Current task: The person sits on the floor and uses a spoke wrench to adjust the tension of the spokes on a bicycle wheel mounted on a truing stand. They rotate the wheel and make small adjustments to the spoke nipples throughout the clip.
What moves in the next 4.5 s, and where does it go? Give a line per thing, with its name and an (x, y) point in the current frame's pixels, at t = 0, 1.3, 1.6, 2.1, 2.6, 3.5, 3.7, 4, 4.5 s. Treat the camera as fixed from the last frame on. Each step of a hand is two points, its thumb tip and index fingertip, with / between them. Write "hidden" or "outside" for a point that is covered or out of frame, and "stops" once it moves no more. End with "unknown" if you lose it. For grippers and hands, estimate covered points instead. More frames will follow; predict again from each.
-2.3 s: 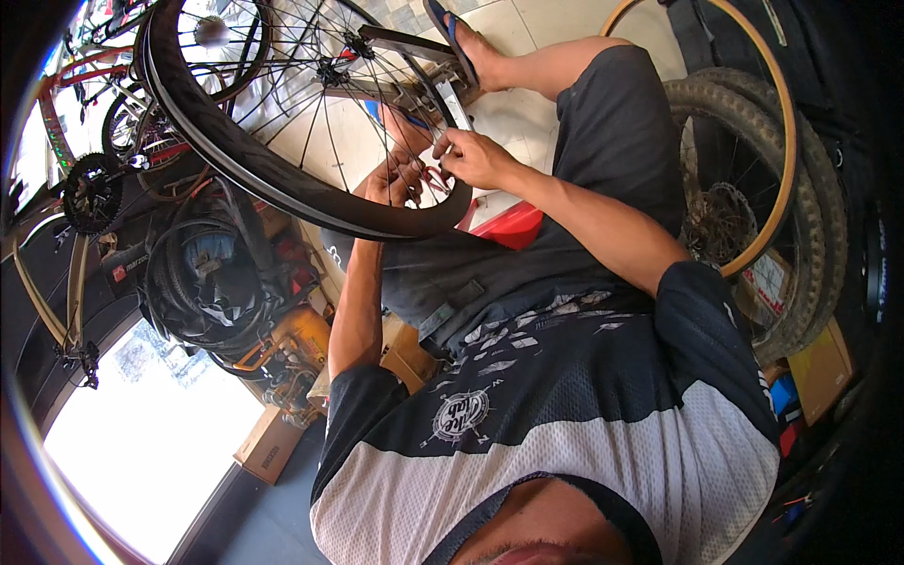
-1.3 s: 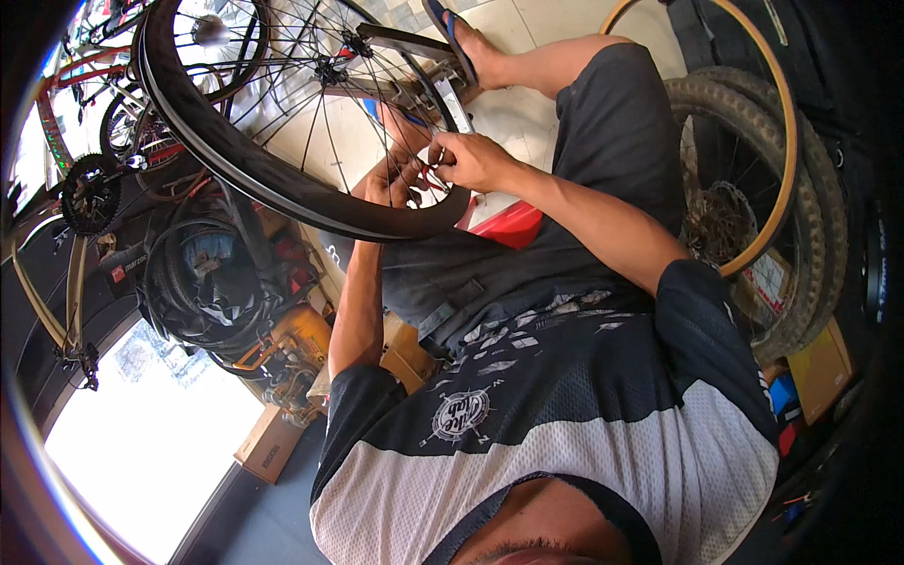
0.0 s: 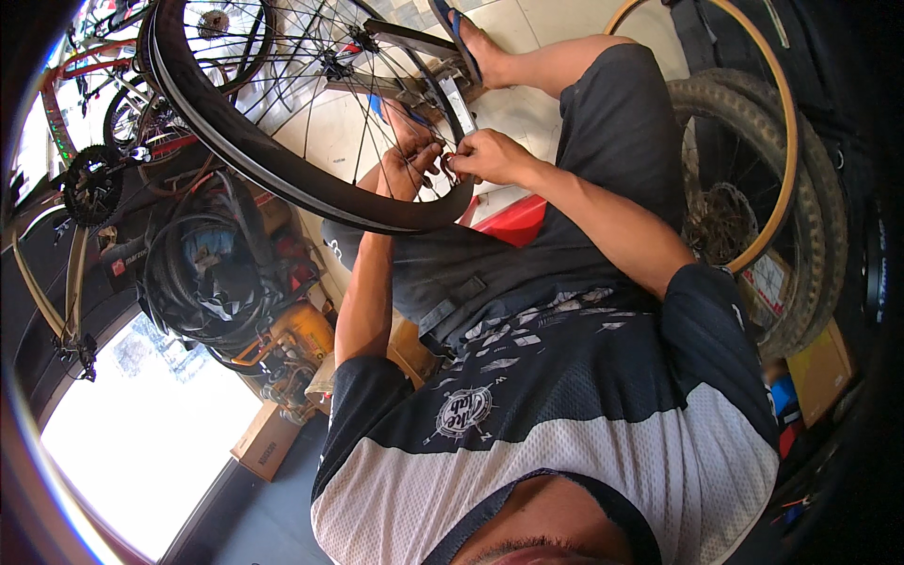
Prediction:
small red spoke wrench: (448, 165) (444, 168) (445, 158) (444, 157) (446, 168) (443, 140) stops
left hand: (438, 145)/(438, 148) (435, 143)/(433, 153) (434, 145)/(435, 152) (433, 144)/(434, 152) (435, 144)/(435, 150) (445, 180)/(446, 181) (447, 184)/(445, 191) (437, 176)/(442, 175) (439, 177)/(441, 177)
right hand: (451, 167)/(463, 168) (450, 160)/(451, 145) (443, 171)/(447, 150) (439, 170)/(449, 150) (451, 157)/(454, 145) (447, 138)/(454, 141) stops

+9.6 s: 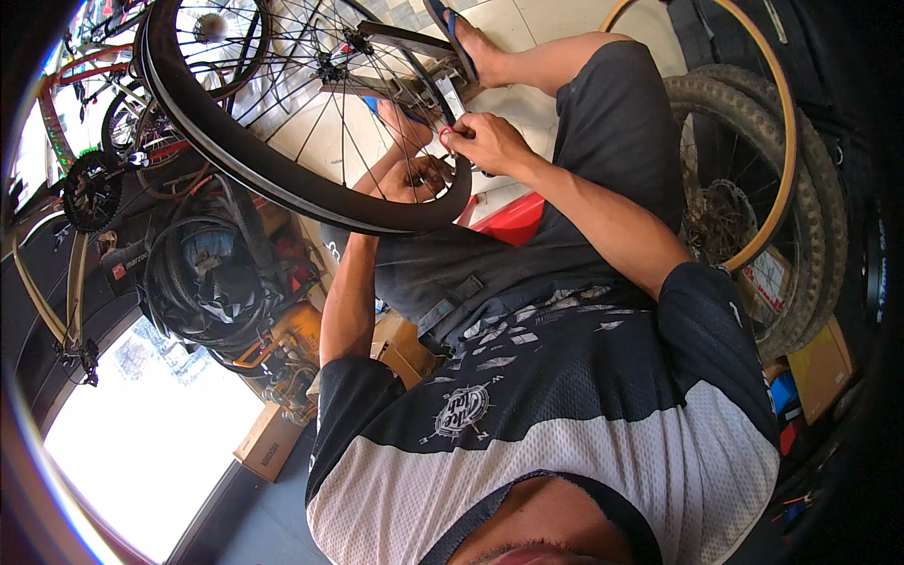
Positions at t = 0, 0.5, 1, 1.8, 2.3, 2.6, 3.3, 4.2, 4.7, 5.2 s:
small red spoke wrench: (445, 136) (446, 136) (446, 136) (446, 137) (434, 162) (429, 168) stops
left hand: (443, 190)/(446, 182) (443, 188)/(443, 184) (444, 178)/(445, 174) (444, 177)/(437, 181) (405, 148)/(424, 145) (397, 147)/(412, 134) (414, 139)/(424, 144) (417, 143)/(424, 154) stops
right hand: (442, 138)/(456, 139) (443, 138)/(456, 138) (444, 138)/(459, 140) (444, 140)/(458, 141) (435, 168)/(449, 164) (426, 173)/(446, 172) (437, 168)/(440, 153) (430, 163)/(437, 152) (444, 161)/(436, 150) (441, 167)/(435, 149)

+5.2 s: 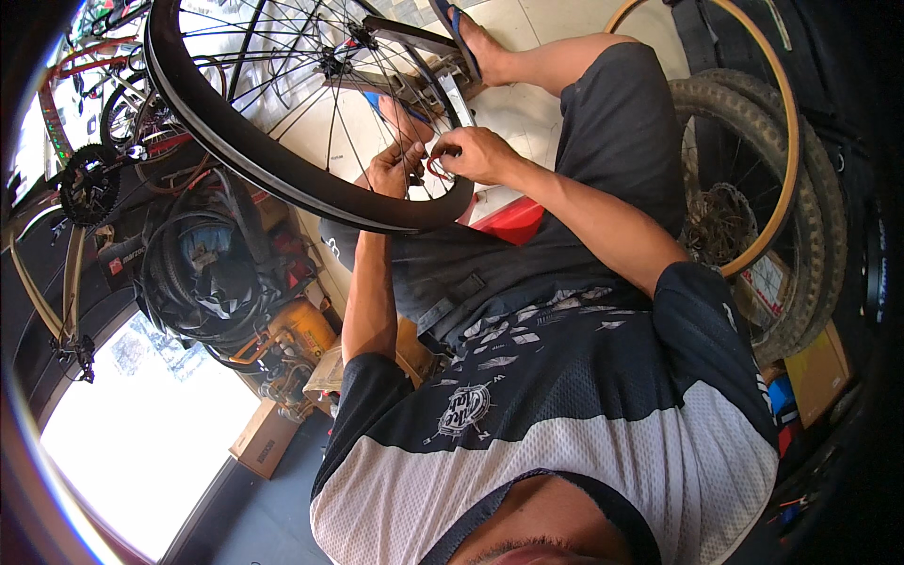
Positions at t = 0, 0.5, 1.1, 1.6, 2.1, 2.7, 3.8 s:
small red spoke wrench: (434, 165) (436, 168) (436, 164) (441, 161) (431, 168) (438, 166) (449, 103)
left hand: (418, 144)/(422, 155) (420, 143)/(427, 154) (419, 143)/(426, 154) (422, 139)/(427, 149) (420, 141)/(425, 155) (419, 140)/(426, 151) (420, 187)/(428, 174)
right hand: (444, 164)/(438, 146) (437, 170)/(439, 149) (430, 164)/(446, 151) (445, 153)/(440, 144) (434, 171)/(442, 156) (442, 158)/(445, 148) (449, 102)/(463, 107)

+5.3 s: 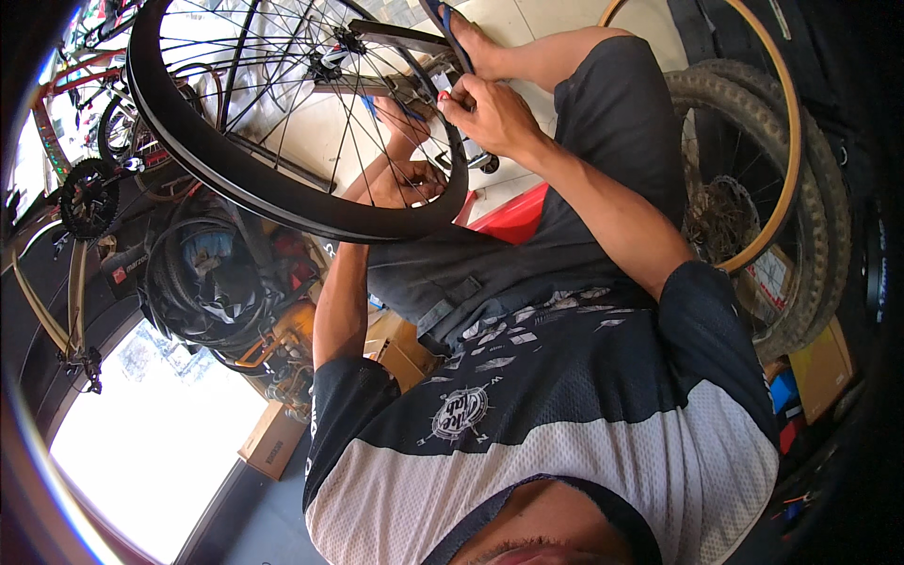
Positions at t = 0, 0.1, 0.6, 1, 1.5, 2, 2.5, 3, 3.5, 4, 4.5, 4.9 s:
left hand: (441, 184)/(443, 181) (443, 181)/(441, 177) (432, 182)/(437, 171) (435, 185)/(442, 147) (435, 173)/(437, 153) (437, 181)/(446, 163) (444, 169)/(443, 170) (444, 179)/(445, 147) (439, 170)/(443, 173) (446, 172)/(446, 173) (444, 181)/(442, 182) (432, 163)/(434, 171)

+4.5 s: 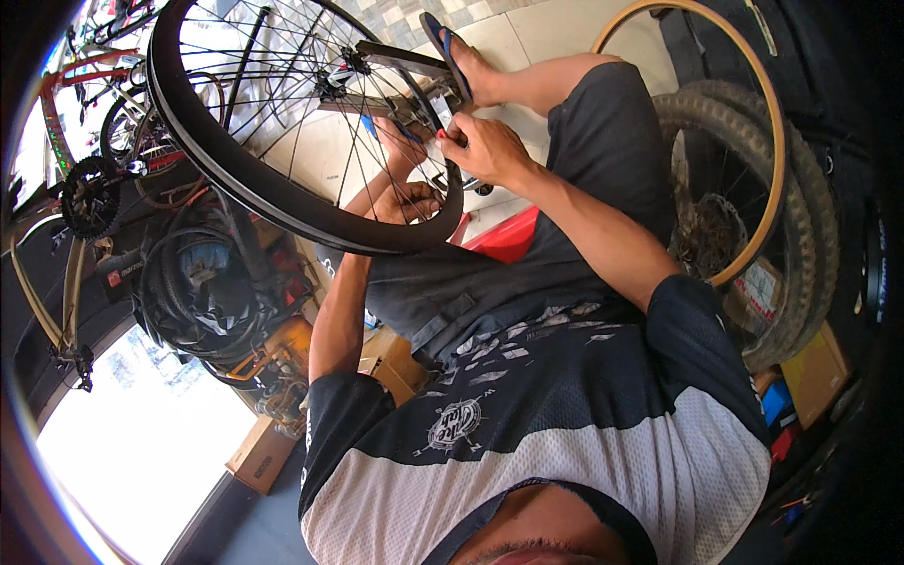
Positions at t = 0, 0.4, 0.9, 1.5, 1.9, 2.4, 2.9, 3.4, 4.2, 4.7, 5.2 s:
small red spoke wrench: (442, 136) (443, 133) (443, 133) (443, 137) (445, 141) (437, 182) (443, 152) (436, 173) (427, 184) stops
left hand: (442, 206)/(439, 207) (430, 187)/(432, 196) (441, 203)/(444, 203) (435, 195)/(433, 198) (445, 200)/(440, 207) (409, 172)/(412, 181) (422, 178)/(425, 177) (417, 174)/(421, 177) stops
right hand: (441, 143)/(457, 138) (441, 143)/(456, 137) (441, 142)/(457, 137) (442, 145)/(457, 140) (443, 148)/(459, 142) (437, 180)/(453, 178) (443, 158)/(457, 153) (434, 177)/(449, 175) (426, 188)/(441, 176) (429, 177)/(432, 164) (430, 179)/(432, 164)

